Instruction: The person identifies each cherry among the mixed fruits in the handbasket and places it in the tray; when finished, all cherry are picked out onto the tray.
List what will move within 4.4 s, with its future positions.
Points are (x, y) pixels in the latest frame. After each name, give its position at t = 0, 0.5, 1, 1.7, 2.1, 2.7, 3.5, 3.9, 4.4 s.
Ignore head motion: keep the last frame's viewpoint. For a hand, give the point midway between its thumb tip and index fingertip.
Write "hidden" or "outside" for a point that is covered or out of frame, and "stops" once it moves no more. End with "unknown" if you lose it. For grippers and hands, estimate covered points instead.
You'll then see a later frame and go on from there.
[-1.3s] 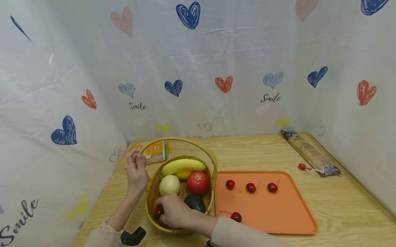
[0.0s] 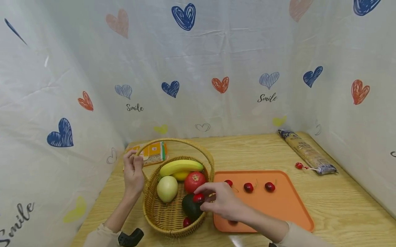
red cherry: (198, 198) (226, 197) (252, 202) (262, 214) (261, 215) (266, 220) stops
right hand: (195, 203) (222, 200) (249, 205) (259, 219) (258, 220) (258, 213) (217, 205) (189, 206) (166, 213)

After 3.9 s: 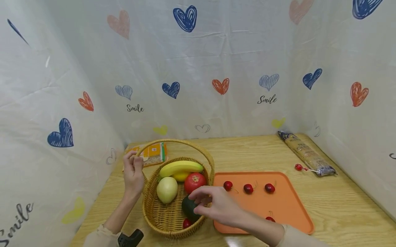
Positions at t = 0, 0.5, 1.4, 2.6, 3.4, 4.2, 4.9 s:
red cherry: (187, 224) (187, 224) hidden hidden (175, 218) (204, 203) (263, 197)
right hand: (189, 207) (166, 214) (166, 228) (177, 224) (167, 218) (201, 203) (262, 196)

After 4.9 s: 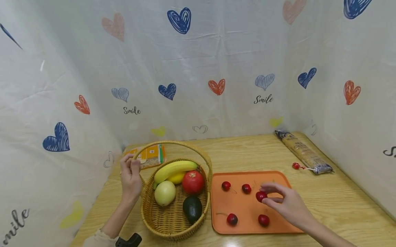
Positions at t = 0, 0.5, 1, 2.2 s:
red cherry: (261, 196) (286, 204) (285, 211) (285, 211)
right hand: (260, 196) (285, 202) (283, 210) (284, 209)

